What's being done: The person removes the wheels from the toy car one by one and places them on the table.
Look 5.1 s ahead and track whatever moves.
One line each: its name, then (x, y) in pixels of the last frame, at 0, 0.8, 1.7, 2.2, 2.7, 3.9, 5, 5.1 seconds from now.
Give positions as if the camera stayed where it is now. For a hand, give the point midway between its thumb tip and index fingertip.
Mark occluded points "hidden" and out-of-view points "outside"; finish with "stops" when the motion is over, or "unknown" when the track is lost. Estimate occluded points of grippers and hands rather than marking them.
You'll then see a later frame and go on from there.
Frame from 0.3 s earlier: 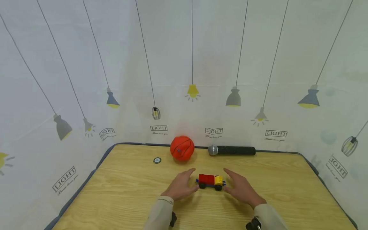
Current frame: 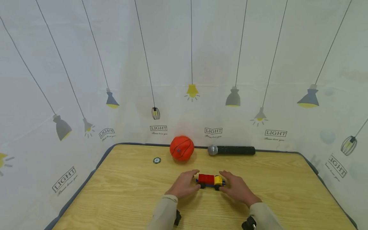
small black toy wheel: (202, 186) (202, 186) (202, 183) (202, 179) (199, 176) hidden (204, 174) (206, 173)
small black toy wheel: (218, 188) (218, 188) (218, 186) (218, 184) (213, 185) (209, 195) (209, 192) (211, 192)
left hand: (200, 175) (201, 175) (202, 171) (203, 166) (202, 162) (208, 164) stops
right hand: (218, 177) (217, 177) (218, 175) (218, 175) (216, 175) (210, 173) (210, 169) (212, 169)

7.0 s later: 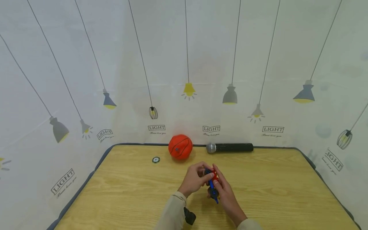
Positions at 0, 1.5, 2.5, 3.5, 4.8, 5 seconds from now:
red, yellow and blue toy car: (214, 183) (225, 179) (226, 180) (226, 182) stops
small black toy wheel: (208, 172) (196, 170) (190, 174) (184, 171) (178, 173) (177, 173)
small black toy wheel: (214, 193) (223, 189) (225, 190) stops
left hand: (213, 169) (197, 165) (188, 170) (182, 167) (175, 168) (174, 168)
right hand: (213, 168) (224, 164) (225, 166) stops

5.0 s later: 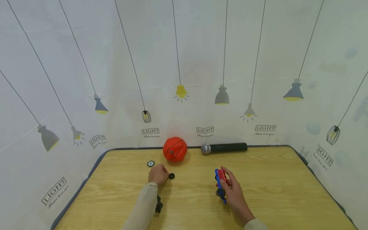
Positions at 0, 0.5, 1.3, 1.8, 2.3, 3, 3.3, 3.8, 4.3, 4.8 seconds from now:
red, yellow and blue toy car: (222, 183) (221, 185) (218, 184) (220, 187) (223, 188) (224, 189) (223, 190) (223, 189) (229, 189) (230, 189)
small black toy wheel: (221, 192) (217, 191) (215, 190) (217, 195) (220, 197) (221, 198) (220, 199) (218, 199) (207, 190) (193, 183)
left hand: (169, 170) (182, 169) (216, 181) (218, 189) (221, 192) (224, 194) (224, 196) (225, 197) (214, 187) (193, 178)
right hand: (220, 169) (220, 170) (217, 169) (217, 170) (219, 167) (222, 168) (221, 168) (222, 169) (231, 170) (231, 169)

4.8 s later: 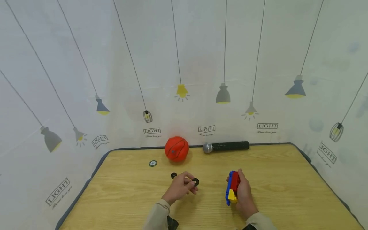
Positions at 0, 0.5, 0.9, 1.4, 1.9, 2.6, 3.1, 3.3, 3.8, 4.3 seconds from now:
small black toy wheel: (195, 182) (184, 172) (182, 170) (181, 173) stops
left hand: (195, 177) (184, 168) (182, 166) (183, 168) (184, 169) (183, 169) (189, 166) (195, 167) (202, 169) (219, 176)

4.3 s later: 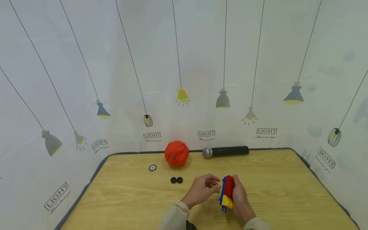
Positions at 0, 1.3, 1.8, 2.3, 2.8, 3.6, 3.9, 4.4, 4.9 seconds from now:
red, yellow and blue toy car: (227, 193) (216, 191) (215, 190) (216, 184) (217, 190) (219, 191) (218, 192) (217, 195) (215, 195)
small black toy wheel: hidden (220, 200) (214, 199) (207, 188) (209, 182) (213, 180) (211, 180) (210, 184) (208, 184)
left hand: (219, 180) (211, 178) (209, 177) (206, 174) (207, 171) (213, 172) (215, 176) (215, 179) (213, 179)
right hand: (231, 172) (216, 174) (214, 174) (216, 178) (212, 176) (215, 173) (214, 175) (213, 177) (211, 176)

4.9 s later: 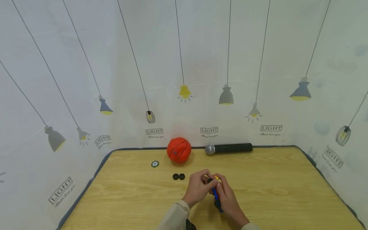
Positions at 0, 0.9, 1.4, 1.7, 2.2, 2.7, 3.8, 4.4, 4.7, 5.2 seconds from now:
red, yellow and blue toy car: (217, 193) (217, 190) (221, 187) (227, 184) (230, 184) (231, 185) (234, 189) (235, 188) stops
small black toy wheel: (210, 182) (210, 181) (208, 179) (206, 177) (201, 177) (197, 177) (193, 178) (192, 178) (190, 176) (185, 171)
left hand: (215, 176) (216, 176) (214, 173) (208, 171) (202, 171) (199, 171) (195, 172) (193, 172) (191, 171) (186, 166)
right hand: (213, 174) (215, 174) (220, 171) (227, 166) (231, 165) (231, 166) (233, 167) (234, 167) (234, 168) (230, 168)

